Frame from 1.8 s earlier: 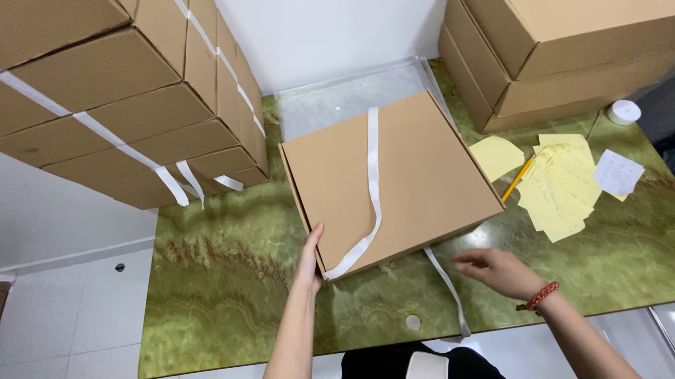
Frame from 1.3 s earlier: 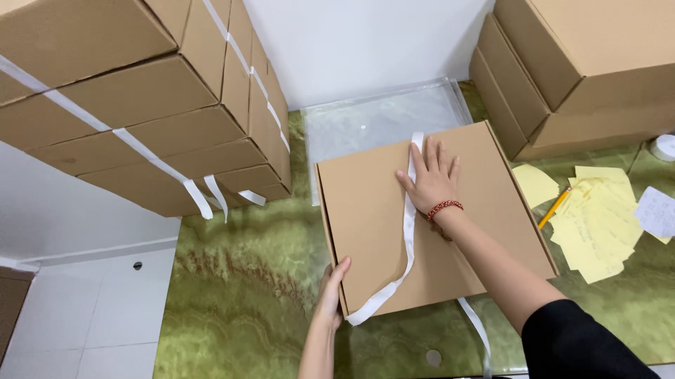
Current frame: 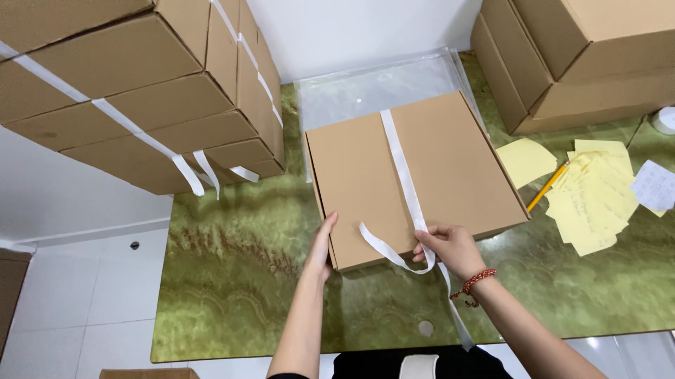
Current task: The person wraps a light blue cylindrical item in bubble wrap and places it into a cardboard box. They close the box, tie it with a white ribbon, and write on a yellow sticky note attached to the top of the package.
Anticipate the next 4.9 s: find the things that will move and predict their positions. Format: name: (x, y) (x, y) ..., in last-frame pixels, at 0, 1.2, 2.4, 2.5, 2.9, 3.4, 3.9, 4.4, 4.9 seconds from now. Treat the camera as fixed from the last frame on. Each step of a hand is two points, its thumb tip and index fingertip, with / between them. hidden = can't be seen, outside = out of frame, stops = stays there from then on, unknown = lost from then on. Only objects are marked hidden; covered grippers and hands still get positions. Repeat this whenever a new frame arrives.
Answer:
flat brown cardboard box: (413, 177) (410, 180) (410, 180) (410, 180) (410, 180) (405, 178) (404, 173) stops
white ribbon: (421, 226) (405, 225) (405, 234) (406, 235) (404, 230) (409, 222) (407, 198) (403, 179) (402, 183)
left hand: (339, 204)/(331, 216) (421, 238)/(410, 208) (418, 238)/(408, 208) (419, 237)/(408, 208) (405, 225)/(393, 200) (410, 230)/(398, 198) (407, 208)/(399, 183) (411, 213)/(395, 182) (407, 219)/(394, 185)
right hand: (413, 235)/(415, 238) (443, 285)/(440, 253) (461, 290)/(445, 281) (457, 297)/(442, 276) (442, 257)/(436, 255) (432, 218)/(427, 221) (412, 155)/(408, 158) (389, 124)/(390, 130) (388, 127)/(393, 128)

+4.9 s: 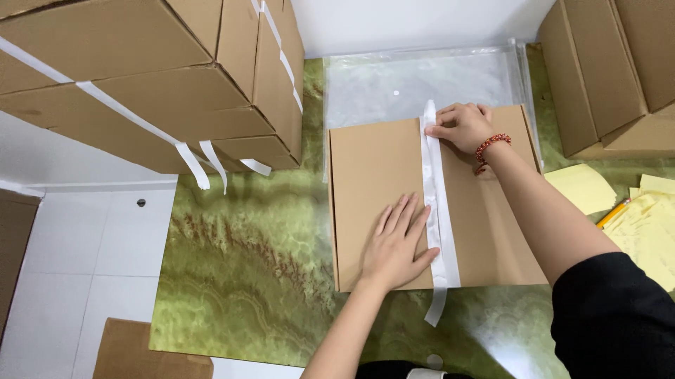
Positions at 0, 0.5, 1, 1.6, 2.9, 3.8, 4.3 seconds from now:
flat brown cardboard box: (439, 198) (439, 213) stops
white ribbon: (436, 202) (437, 212) (434, 214) (434, 225) (437, 218) (438, 211) (435, 213)
left hand: (439, 250)/(428, 208) (438, 260)/(434, 221) (443, 272)/(433, 233) (442, 273)/(435, 238) (449, 276)/(438, 231) (456, 293)/(437, 227) (449, 299)/(431, 234)
right hand: (427, 130)/(432, 130) (435, 131)/(439, 136) (427, 133)/(430, 139) (448, 230)/(443, 221) (440, 188)/(445, 186) (432, 117)/(430, 109) (439, 188)/(451, 193)

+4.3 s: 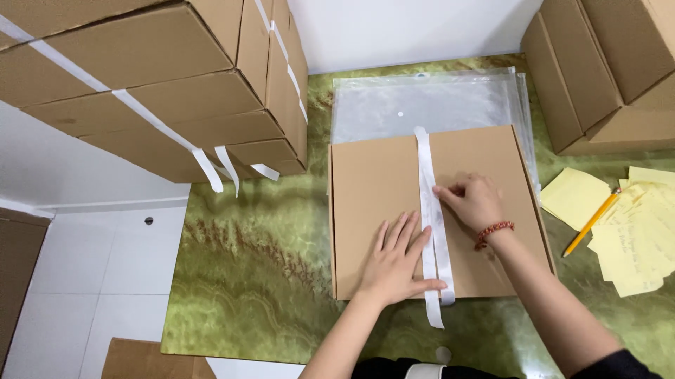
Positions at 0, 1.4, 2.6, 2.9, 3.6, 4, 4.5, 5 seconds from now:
left hand: (449, 289)/(430, 230) (422, 212)/(431, 221) (435, 214)/(437, 216) (437, 213)/(434, 209) (419, 216)/(414, 218) (422, 223)/(413, 227) (407, 222)/(397, 226) (406, 217)/(396, 223)
right hand: (435, 188)/(447, 193) (426, 174)/(437, 181) (500, 226)/(504, 220) (443, 220)/(438, 217) (455, 215)/(444, 198) (458, 229)/(432, 221) (466, 225)/(471, 232) (454, 223)/(464, 237)

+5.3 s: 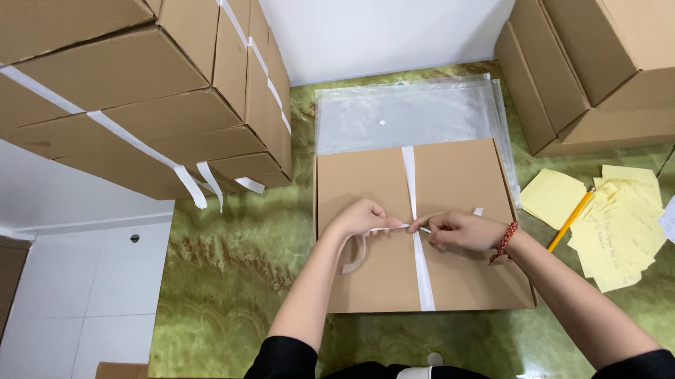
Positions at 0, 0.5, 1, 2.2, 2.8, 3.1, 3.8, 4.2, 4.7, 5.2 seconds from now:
left hand: (398, 226)/(386, 232) (411, 195)/(413, 209) (417, 205)/(421, 213) (429, 221)/(431, 209) (427, 218)/(420, 207) (430, 218)/(435, 216) (421, 238)/(426, 234) (416, 231)/(424, 228) (420, 233)/(428, 231) (421, 233)/(426, 234)
right hand: (430, 237)/(447, 247) (427, 235)/(431, 250) (422, 219)/(414, 221) (422, 225)/(421, 215) (427, 227)/(422, 201) (427, 228)/(419, 204) (435, 219)/(429, 213) (430, 225)/(425, 217) (432, 230)/(421, 220) (429, 228)/(423, 225)

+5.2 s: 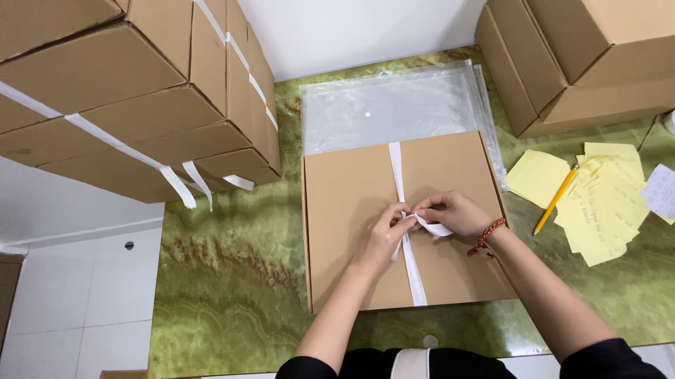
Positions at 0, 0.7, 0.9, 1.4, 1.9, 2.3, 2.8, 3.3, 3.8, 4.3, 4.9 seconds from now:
left hand: (409, 222)/(414, 222) (380, 224)/(382, 224) (379, 220)/(379, 224) (411, 224)/(406, 217) (416, 226)/(414, 213) (409, 222)/(409, 220) (409, 223)/(409, 220) (393, 230)/(398, 208) (391, 208)/(398, 195) (386, 235)/(385, 228) (376, 254)/(380, 246)
right hand: (417, 216)/(412, 214) (441, 209)/(439, 207) (441, 211)/(440, 207) (439, 203)/(434, 201) (427, 213)/(429, 202) (430, 230)/(428, 226) (443, 237)/(444, 234) (443, 224)/(448, 221) (404, 227)/(401, 217) (403, 225)/(403, 219) (404, 227)/(406, 209)

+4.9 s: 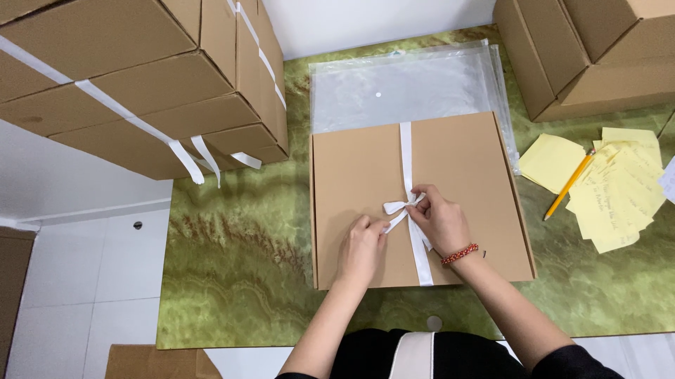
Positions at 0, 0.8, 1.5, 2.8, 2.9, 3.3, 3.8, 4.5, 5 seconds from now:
left hand: (383, 236)/(387, 229) (395, 203)/(390, 193) (380, 201)/(380, 203) (411, 199)/(411, 193) (412, 199)/(412, 194) (416, 200)/(415, 195) (382, 218)/(383, 210) (392, 214)/(390, 211) (392, 213)/(393, 213)
right hand: (411, 211)/(415, 193) (425, 198)/(426, 200) (434, 194)/(436, 200) (430, 210)/(433, 207) (428, 219)/(431, 218) (422, 232)/(428, 233) (436, 193)/(435, 188) (417, 207)/(420, 204) (415, 207)/(419, 204)

